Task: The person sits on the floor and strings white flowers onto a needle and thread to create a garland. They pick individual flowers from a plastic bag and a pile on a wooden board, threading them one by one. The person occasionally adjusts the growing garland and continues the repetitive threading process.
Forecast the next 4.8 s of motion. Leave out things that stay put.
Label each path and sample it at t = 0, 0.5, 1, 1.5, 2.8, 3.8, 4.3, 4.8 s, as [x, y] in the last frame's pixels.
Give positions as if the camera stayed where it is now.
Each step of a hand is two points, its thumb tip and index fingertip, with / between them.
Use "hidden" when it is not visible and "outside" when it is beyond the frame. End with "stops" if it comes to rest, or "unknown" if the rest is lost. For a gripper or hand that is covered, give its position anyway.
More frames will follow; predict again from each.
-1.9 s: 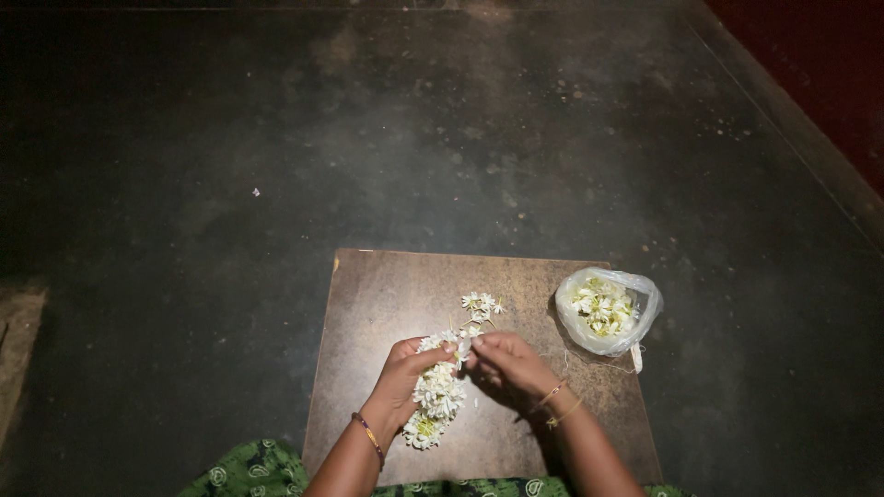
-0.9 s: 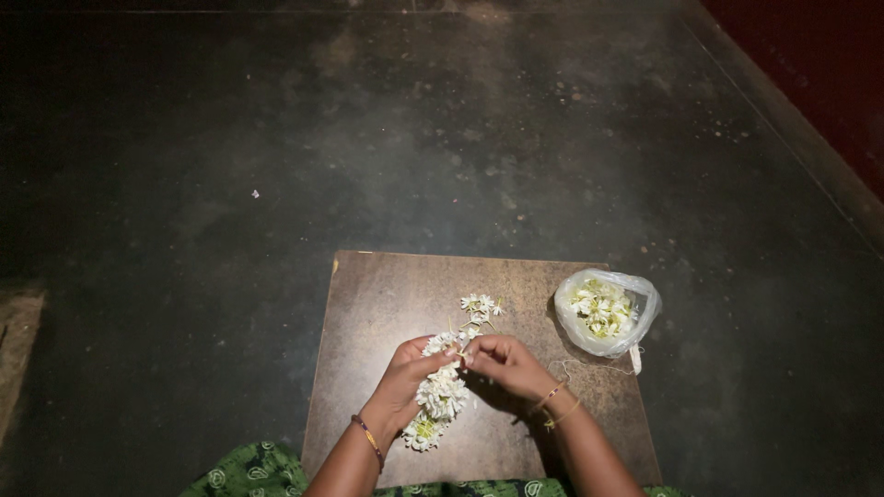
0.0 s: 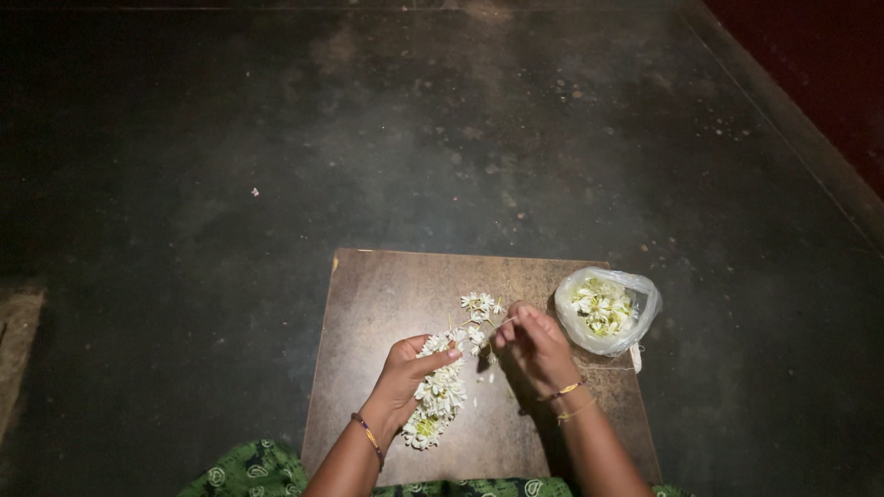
small white flower: hidden hidden hidden hidden [474, 340] [474, 340] [473, 339] [447, 338]
left hand: [457, 355]/[457, 347] [454, 351]/[458, 348] [457, 365]/[460, 356] [460, 360]/[458, 352] [459, 380]/[464, 375] [460, 362]/[459, 356] [460, 362]/[457, 355] [451, 348]/[451, 351]
right hand: [516, 308]/[513, 324] [482, 332]/[482, 354] [497, 321]/[486, 335] [486, 336]/[478, 341] [540, 314]/[541, 329] [496, 328]/[500, 319] [492, 327]/[498, 322] [462, 345]/[464, 338]

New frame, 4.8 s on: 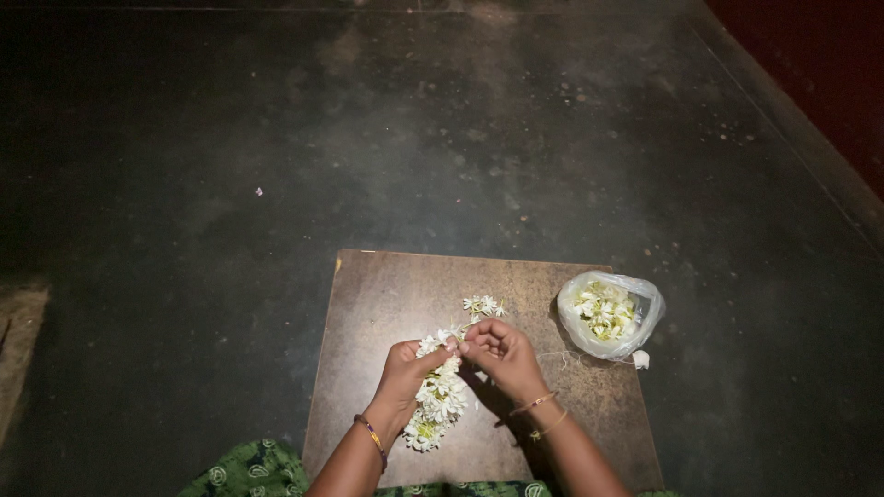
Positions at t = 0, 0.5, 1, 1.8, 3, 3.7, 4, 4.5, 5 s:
small white flower: [449, 340] [456, 353] [463, 359] hidden hidden hidden hidden hidden hidden
left hand: [453, 349]/[453, 353] [450, 349]/[452, 349] [454, 356]/[457, 358] [460, 363]/[465, 359] [458, 365]/[459, 359] [457, 361]/[456, 352] [458, 360]/[458, 349] [450, 367]/[459, 358] [463, 389]/[462, 385]
right hand: [463, 347]/[465, 340] [466, 340]/[458, 346] [478, 350]/[475, 361] [469, 349]/[466, 358] [493, 319]/[494, 341] [481, 336]/[474, 342] [487, 328]/[479, 337] [515, 318]/[508, 328] [529, 330]/[534, 335]

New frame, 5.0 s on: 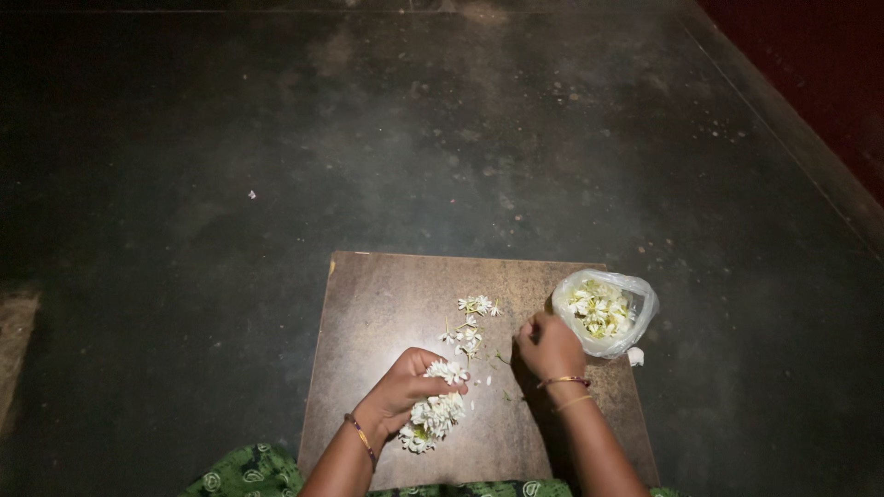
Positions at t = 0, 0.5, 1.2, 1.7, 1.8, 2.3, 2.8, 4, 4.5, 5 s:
small white flower: [468, 347] [469, 343] [469, 339] [471, 338] [468, 334] [447, 338] [443, 344] [457, 354] [462, 366] hidden
left hand: [461, 389]/[460, 385] [459, 376]/[460, 374] [455, 366]/[453, 354] [455, 357]/[456, 359] [455, 355]/[454, 359] [448, 354]/[452, 351] [446, 350]/[449, 348] [448, 354]/[447, 357] [451, 356]/[457, 351] [453, 358]/[455, 357]
right hand: [527, 329]/[531, 334] [478, 367]/[469, 359] [485, 350]/[486, 344] [484, 347]/[488, 341] [480, 342]/[484, 339] [461, 348]/[461, 340] [457, 355]/[457, 347] [470, 357]/[466, 362] [466, 358]/[463, 362] [477, 342]/[473, 346]

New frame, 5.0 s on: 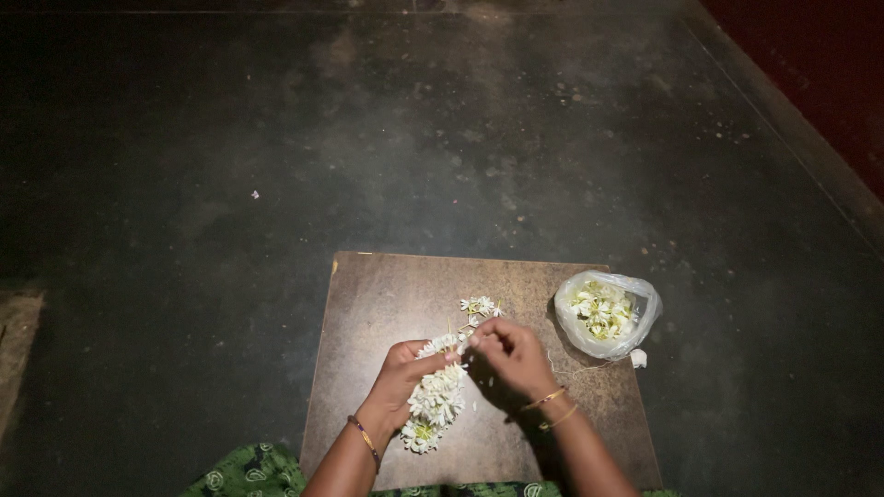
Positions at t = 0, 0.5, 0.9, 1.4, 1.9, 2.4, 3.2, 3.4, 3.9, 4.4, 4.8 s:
left hand: [454, 357]/[456, 356] [451, 355]/[453, 349] [450, 357]/[452, 351] [451, 363]/[453, 350] [448, 360]/[452, 355] [449, 359]/[452, 356] [456, 360]/[460, 353] [452, 360]/[455, 352] [446, 367]/[452, 358] [456, 382]/[457, 379] [457, 368]/[453, 359]
right hand: [478, 341]/[474, 345] [496, 314]/[488, 331] [490, 320]/[492, 346] [493, 323]/[482, 332] [483, 335]/[473, 341] [480, 336]/[471, 340] [485, 326]/[478, 337] [490, 322]/[480, 328] [547, 306]/[538, 310] [521, 324]/[520, 317] [478, 338]/[479, 330]

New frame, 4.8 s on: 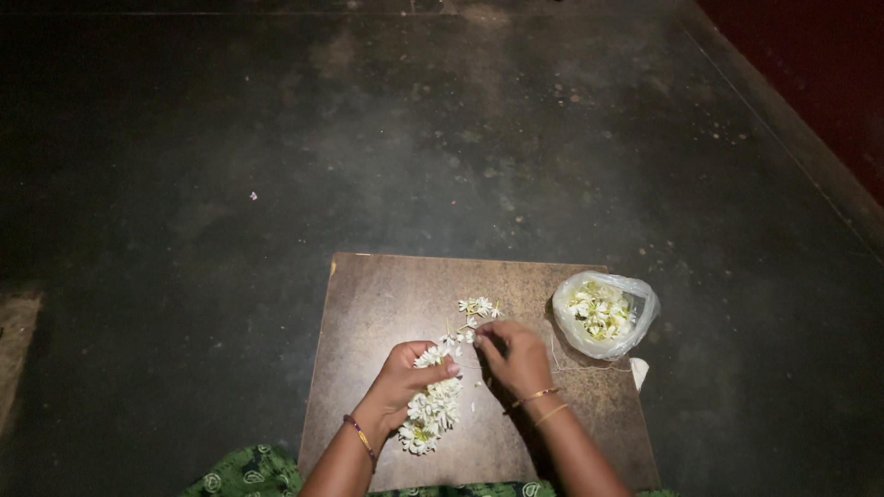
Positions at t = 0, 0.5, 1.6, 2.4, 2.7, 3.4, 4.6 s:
small white flower: [467, 335] [467, 329] [444, 342] [437, 342] [438, 342] [440, 343] hidden
left hand: [457, 370]/[453, 360] [449, 352]/[454, 356] [447, 352]/[451, 358] [448, 350]/[446, 356] [447, 351]/[448, 357] stops
right hand: [478, 340]/[479, 331] [483, 330]/[484, 327] [472, 350]/[472, 343] [456, 355]/[461, 353] [457, 358]/[454, 349] [476, 346]/[474, 359] [462, 371]/[456, 375]

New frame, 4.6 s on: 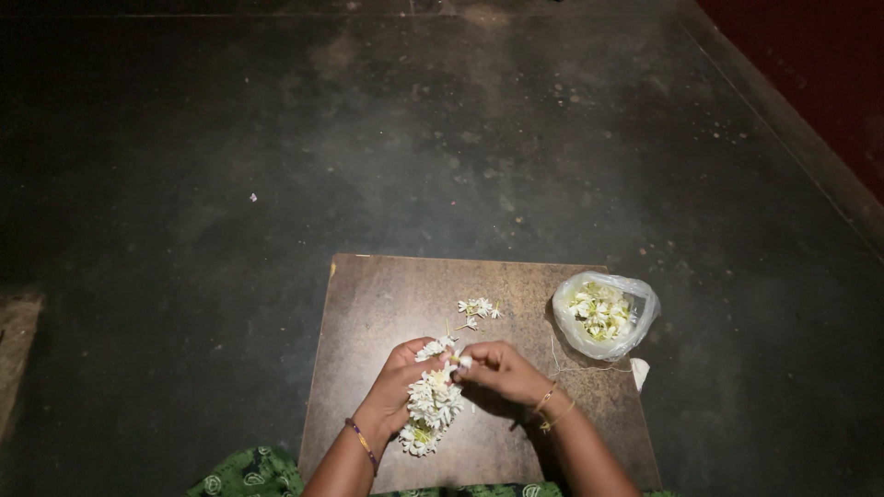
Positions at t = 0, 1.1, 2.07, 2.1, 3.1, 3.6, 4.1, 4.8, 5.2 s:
left hand: [448, 358]/[450, 349] [450, 357]/[454, 351] [452, 363]/[456, 362] [452, 363]/[457, 363] [449, 366]/[453, 354] [442, 377]/[449, 370] [450, 370]/[450, 363] [448, 358]/[450, 354] [449, 359]/[452, 359]
right hand: [461, 371]/[455, 375] [490, 325]/[487, 334] [480, 336]/[474, 345] [479, 337]/[474, 347] [484, 327]/[479, 336] [533, 311]/[525, 317] [488, 341]/[464, 317] [470, 347]/[464, 336] [473, 346]/[477, 341]

